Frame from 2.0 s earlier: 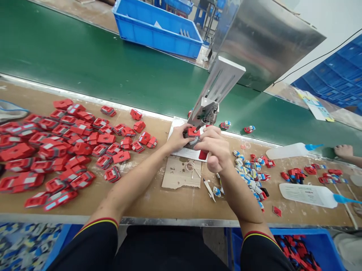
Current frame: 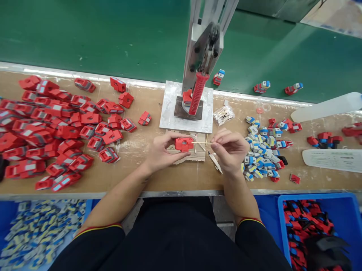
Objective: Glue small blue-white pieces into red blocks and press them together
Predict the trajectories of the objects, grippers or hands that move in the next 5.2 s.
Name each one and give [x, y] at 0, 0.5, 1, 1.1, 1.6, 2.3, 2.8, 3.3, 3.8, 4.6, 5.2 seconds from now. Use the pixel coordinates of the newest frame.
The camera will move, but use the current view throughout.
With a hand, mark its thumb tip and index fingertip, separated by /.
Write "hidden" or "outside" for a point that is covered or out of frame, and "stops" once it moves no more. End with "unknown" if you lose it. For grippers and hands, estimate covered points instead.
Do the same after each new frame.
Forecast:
red toy block: [184, 144] [173, 145] [164, 145] [164, 145] [164, 144] [174, 150] [175, 151] [173, 149] stops
thin wooden glue stick: [202, 142] [204, 144] [197, 143] [196, 142] [195, 139] [185, 147] [182, 148] [186, 147] [194, 139] [183, 152] [184, 152]
left hand: [191, 155]/[185, 138] [182, 143]/[172, 142] [154, 128]/[169, 138] [151, 129]/[169, 138] [153, 130]/[170, 139] [173, 123]/[182, 146] [172, 125]/[182, 147] [170, 122]/[180, 145] [168, 123]/[175, 140] [171, 125]/[176, 142] [170, 126]/[177, 142]
right hand: [211, 143]/[216, 146] [213, 143]/[218, 144] [201, 142]/[205, 146] [199, 141]/[201, 146] [196, 139]/[197, 143] [191, 147]/[197, 149] [185, 148]/[191, 152] [190, 146]/[195, 151] [197, 138]/[199, 142] [185, 153]/[193, 155] [186, 151]/[192, 155]

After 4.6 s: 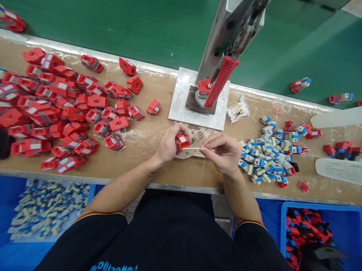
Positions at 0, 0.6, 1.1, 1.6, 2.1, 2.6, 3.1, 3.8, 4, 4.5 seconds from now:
red toy block: [182, 142] [182, 141] [182, 141] [181, 141] [176, 139] [170, 130] [178, 127] [188, 132] [189, 132] [186, 131]
small blue-white piece: hidden hidden hidden hidden hidden hidden [255, 127] [213, 134] [206, 134] [195, 134]
thin wooden glue stick: [193, 148] [193, 147] [194, 148] [195, 145] [205, 138] [209, 141] [209, 141] hidden hidden hidden
left hand: [183, 117]/[186, 136] [182, 118]/[186, 136] [181, 121]/[184, 137] [181, 122]/[184, 136] [177, 117]/[181, 132] [167, 108]/[176, 125] [170, 121]/[182, 122] [183, 133]/[190, 124] [185, 136]/[191, 125] [187, 140]/[192, 122]
right hand: [197, 149]/[205, 152] [196, 147]/[204, 152] [196, 149]/[204, 154] [197, 146]/[204, 152] [209, 137]/[211, 142] [253, 141]/[254, 137] [241, 135]/[257, 121] [209, 143]/[216, 125] [202, 141]/[208, 127] [192, 142]/[196, 133]

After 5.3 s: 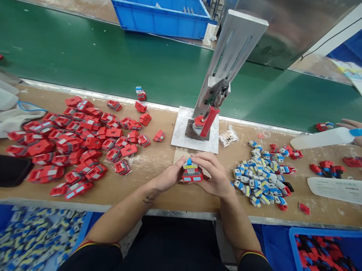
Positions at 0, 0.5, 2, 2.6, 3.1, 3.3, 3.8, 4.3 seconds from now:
red toy block: [192, 175] [196, 177] [188, 176] [191, 161] [187, 163] [195, 171] [194, 180] [173, 142]
small blue-white piece: [191, 164] [196, 164] [191, 164] [192, 154] [187, 173] [194, 183] [194, 194] [175, 151]
left hand: [185, 156]/[204, 166] [195, 192]/[197, 158] [196, 192]/[192, 158] [195, 171]/[195, 149] [180, 154]/[189, 155] [191, 197]/[195, 165] [194, 209]/[196, 172] [178, 162]/[173, 141]
right hand: [187, 178]/[188, 158] [194, 188]/[196, 157] [189, 176]/[191, 160] [193, 165]/[199, 152] [188, 177]/[188, 155] [194, 185]/[201, 166] [191, 196]/[199, 173] [212, 157]/[214, 140]

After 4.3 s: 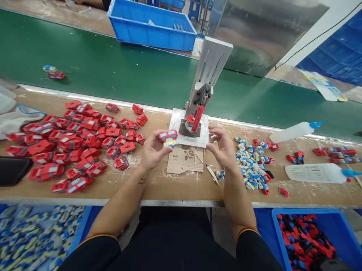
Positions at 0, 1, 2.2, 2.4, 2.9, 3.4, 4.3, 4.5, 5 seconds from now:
red press lever handle: [197, 119] [197, 119] [230, 34] [230, 49] [203, 112] [202, 115] [198, 118] stops
red toy block: [168, 135] [185, 129] [192, 119] stops
red toy block: [154, 134] [154, 134] [154, 134] [154, 134] [154, 134] [154, 134] [156, 129] [166, 126] [177, 139]
small blue-white piece: [170, 143] [183, 136] [192, 129] [192, 128] [193, 129] [191, 128] [189, 126] stops
thin wooden glue stick: [199, 157] [199, 157] [199, 157] [199, 157] [199, 157] [199, 157] [198, 157] [193, 154] [199, 149]
left hand: [172, 151]/[168, 135] [185, 142]/[187, 131] [191, 127]/[191, 117] [191, 127]/[192, 116] [191, 127]/[192, 117] [191, 127]/[193, 116] [161, 133]/[162, 123] [171, 132]/[169, 121] [183, 148]/[178, 135]
right hand: [201, 147]/[202, 133] [203, 118]/[206, 109] [252, 26]/outside [220, 56]/[236, 1] [197, 136]/[187, 134] [194, 135]/[186, 133] [198, 152]/[196, 154] [193, 149]/[190, 152] [200, 148]/[201, 149]

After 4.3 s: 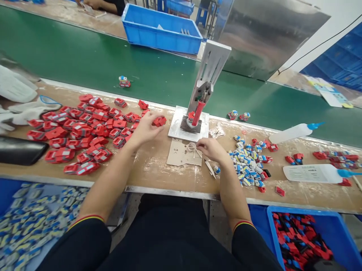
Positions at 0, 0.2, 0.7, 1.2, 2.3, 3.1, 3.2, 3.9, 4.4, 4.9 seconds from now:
red toy block: [159, 121] [168, 118] [178, 131] [187, 142] [169, 133] [182, 144] [182, 143] [179, 141] [180, 142] [182, 143]
thin wooden glue stick: [197, 151] [192, 148] [198, 142] [199, 141] [195, 142] [188, 141] [188, 141] [196, 142] [195, 141] [187, 143]
left hand: [163, 126]/[165, 117] [173, 125]/[172, 115] [183, 139]/[179, 128] [190, 149]/[187, 139] [165, 121]/[173, 130] [180, 129]/[186, 144] [180, 128]/[186, 144] [174, 125]/[183, 141] [177, 129]/[183, 142] [179, 132]/[185, 143]
right hand: [197, 146]/[195, 148] [193, 143]/[190, 146] [199, 141]/[200, 143] [205, 139]/[210, 142] [196, 143]/[197, 145] [192, 141]/[196, 143] [192, 141]/[196, 143] [198, 142]/[199, 145] [200, 139]/[205, 143] [191, 142]/[195, 146]

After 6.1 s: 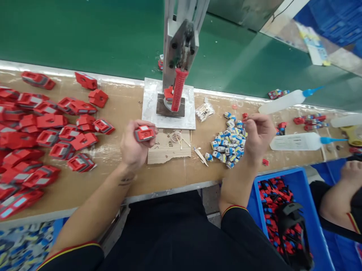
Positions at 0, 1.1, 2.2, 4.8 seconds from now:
red toy block: [145, 133] [155, 140] [152, 149] [178, 156]
small blue-white piece: hidden [172, 141] [160, 153] [179, 170]
left hand: [130, 113]/[149, 129] [135, 128]/[163, 135] [137, 122]/[156, 154] [180, 179]/[177, 149]
right hand: [241, 122]/[238, 120] [172, 147]/[174, 133] [169, 154]/[154, 153] [173, 184]/[179, 150]

